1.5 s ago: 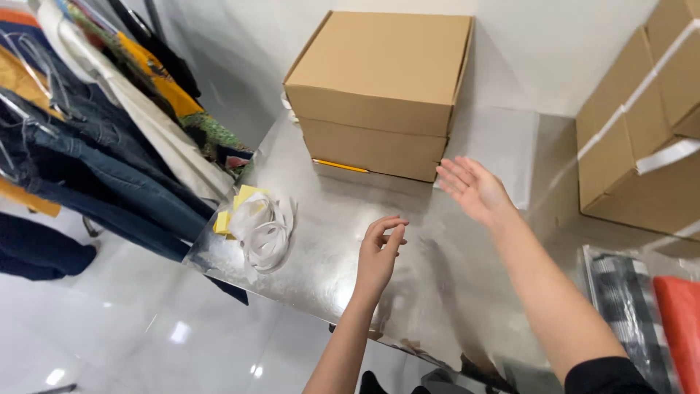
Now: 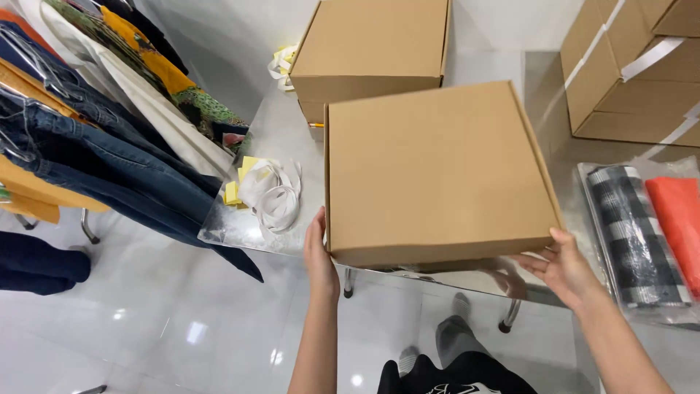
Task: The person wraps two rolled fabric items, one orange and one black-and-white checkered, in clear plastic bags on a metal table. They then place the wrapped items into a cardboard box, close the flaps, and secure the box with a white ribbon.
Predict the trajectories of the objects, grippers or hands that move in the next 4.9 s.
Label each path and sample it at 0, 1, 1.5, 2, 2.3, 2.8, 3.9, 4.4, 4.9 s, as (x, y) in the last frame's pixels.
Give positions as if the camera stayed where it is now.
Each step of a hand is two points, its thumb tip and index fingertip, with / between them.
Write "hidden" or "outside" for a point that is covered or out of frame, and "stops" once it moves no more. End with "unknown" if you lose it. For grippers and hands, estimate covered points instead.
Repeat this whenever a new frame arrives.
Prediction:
brown cardboard box with hinged lid: (435, 175) (443, 215) (440, 173) (426, 151) (425, 157) (411, 161) (420, 156) stops
black-and-white checkered fabric roll in clear bag: (634, 235) (634, 235) (634, 235) (634, 235) (634, 235) (616, 231) (578, 230) (464, 139) (405, 178)
left hand: (315, 222)/(322, 208) (320, 233)/(326, 226) (339, 223)/(329, 200) (338, 220)/(328, 198) (339, 221)/(329, 198) (436, 235)/(440, 223) (457, 256)/(449, 238) (434, 256)/(417, 237) (431, 261)/(414, 247)
right hand: (549, 230)/(533, 229) (551, 260)/(548, 248) (537, 54)/(526, 37) (429, 87)/(432, 76) (445, 124)/(443, 117) (639, 237)/(661, 230) (570, 235)/(606, 222) (486, 168)/(485, 128) (419, 179)/(410, 163)

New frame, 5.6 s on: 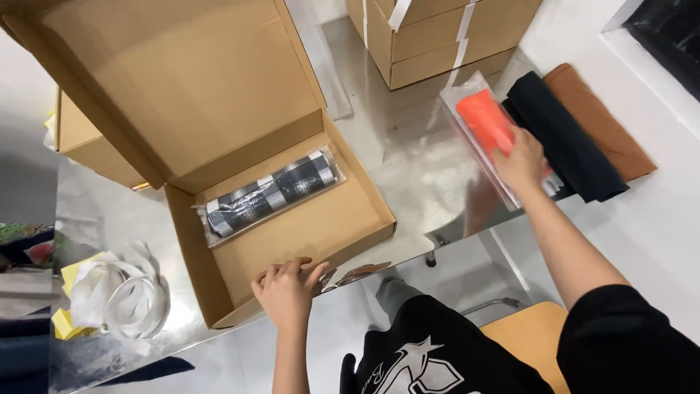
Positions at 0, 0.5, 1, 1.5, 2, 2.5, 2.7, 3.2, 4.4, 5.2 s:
brown cardboard box with hinged lid: (257, 181) (258, 172) (256, 173) (255, 174) (255, 174) (264, 182) (258, 177) (256, 177) (272, 175) (281, 224)
orange fabric roll in clear bag: (498, 137) (488, 147) (445, 187) (445, 189) (442, 188) (370, 152) (298, 209) (278, 242) (278, 242) hidden
left hand: (325, 262)/(306, 265) (327, 265)/(309, 266) (326, 264)/(308, 266) (326, 265)/(308, 272) (326, 266)/(307, 273) (328, 264)/(305, 273) (326, 271)/(306, 275) (323, 271)/(302, 277) (264, 280)/(269, 278) (161, 333)/(175, 317)
right hand: (495, 148)/(510, 127) (480, 164)/(509, 148) (446, 196)/(468, 176) (433, 202)/(472, 178) (433, 201)/(471, 178) (396, 171)/(413, 136) (327, 216)/(321, 178) (280, 194)/(274, 171) (350, 128)/(341, 121) (420, 236)/(408, 239)

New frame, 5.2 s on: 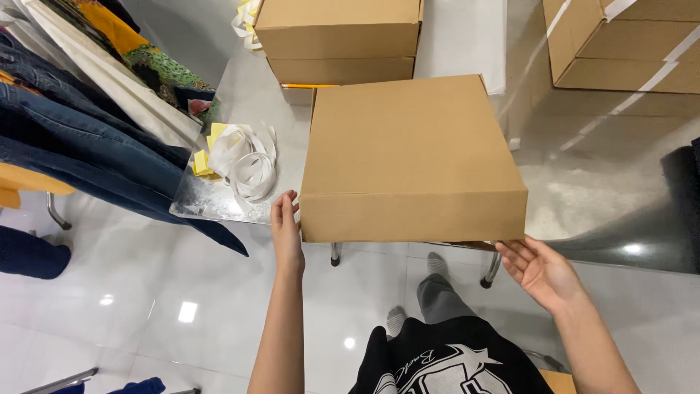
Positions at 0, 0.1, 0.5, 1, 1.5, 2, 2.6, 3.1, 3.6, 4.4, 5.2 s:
brown cardboard box with hinged lid: (407, 162) (407, 161) (410, 168) (412, 170) (432, 166) (433, 170) (423, 169) (434, 163) (434, 110) (431, 82) (424, 79)
left hand: (284, 198)/(293, 194) (293, 194)/(303, 191) (299, 193)/(305, 202) (299, 198)/(304, 204) (329, 208)/(334, 216) (334, 216)/(331, 226) (343, 212)/(332, 197) (278, 207)/(310, 188) (288, 143)/(289, 126) (292, 124)/(271, 102) (252, 73)/(266, 53)
right hand: (525, 238)/(510, 235) (531, 234)/(510, 239) (535, 238)/(526, 247) (527, 238)/(523, 239) (555, 173)/(544, 174) (541, 188)/(540, 184) (526, 193)/(528, 185) (616, 175)/(556, 173) (548, 124)/(569, 95) (542, 92)/(562, 64) (535, 86)/(598, 3)

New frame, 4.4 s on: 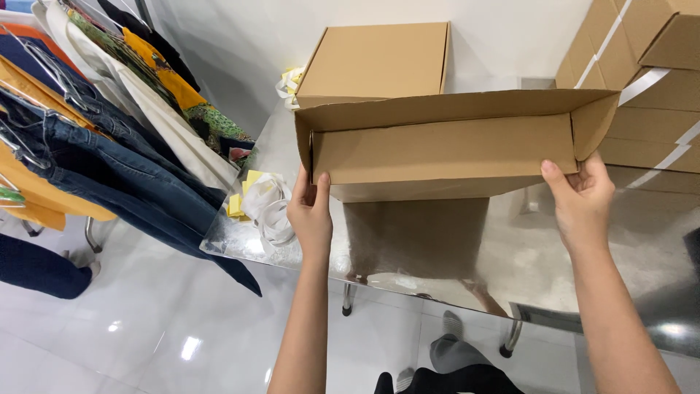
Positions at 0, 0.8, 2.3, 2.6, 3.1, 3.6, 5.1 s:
brown cardboard box with hinged lid: (446, 148) (439, 146) (435, 204) (435, 202) (426, 205) stops
long white ribbon: (276, 223) (276, 223) (276, 223) (276, 223) (279, 207) (274, 214) (434, 302)
left hand: (324, 176)/(308, 156) (298, 136)/(309, 119) (360, 262)/(341, 251) (352, 262)/(337, 250) (288, 218)/(277, 215) (270, 226)/(259, 215) (404, 285)/(403, 276)
right hand: (546, 163)/(563, 141) (537, 159)/(590, 96) (482, 255)/(514, 226) (391, 273)/(393, 221) (376, 271)/(373, 222) (376, 268)/(371, 220) (458, 285)/(457, 277)

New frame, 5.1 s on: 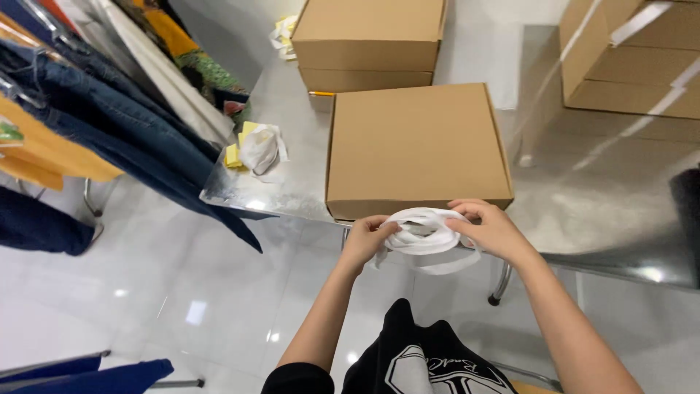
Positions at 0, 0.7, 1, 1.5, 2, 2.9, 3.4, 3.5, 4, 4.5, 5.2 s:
long white ribbon: (422, 232) (491, 319) (491, 294) (483, 319) (444, 322) (503, 329) (456, 276) (465, 277) (504, 311) (493, 309) (494, 318)
left hand: (397, 227)/(396, 220) (414, 277)/(417, 280) (370, 262)/(371, 269) (367, 259)/(360, 277) (263, 241)/(267, 243) (485, 308)/(473, 312) (328, 227)/(328, 247) (356, 232)/(358, 234) (501, 283)/(478, 296) (476, 295)/(467, 300) (460, 299)/(450, 306)
right hand: (448, 225)/(447, 219) (604, 292)/(611, 308) (608, 323)/(617, 278) (570, 330)/(566, 294) (629, 351)/(629, 353) (497, 337)/(506, 313) (585, 295)/(580, 298) (572, 282)/(567, 284) (510, 276)/(511, 282) (511, 288)/(514, 298) (528, 305)/(530, 316)

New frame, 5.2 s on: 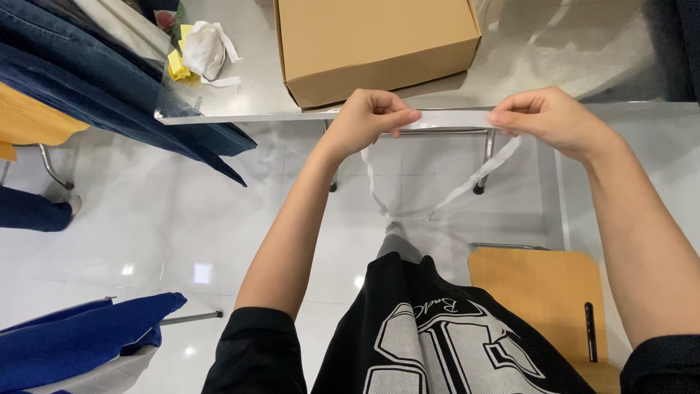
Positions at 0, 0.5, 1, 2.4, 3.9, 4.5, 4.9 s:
brown cardboard box with hinged lid: (376, 38) (376, 38) (376, 38) (376, 38) (386, 22) outside outside
long white ribbon: (453, 118) (443, 125) (410, 107) (366, 5) (375, 1) (493, 18) (492, 5)
left hand: (419, 114)/(411, 127) (415, 117)/(406, 129) (345, 114)/(331, 127) (255, 23)/(257, 34) (279, 27)/(280, 32) (266, 12)/outside (265, 2)/(260, 3)
right hand: (490, 119)/(493, 132) (473, 125)/(481, 141) (484, 94)/(499, 110) outside outside/(470, 7) outside outside

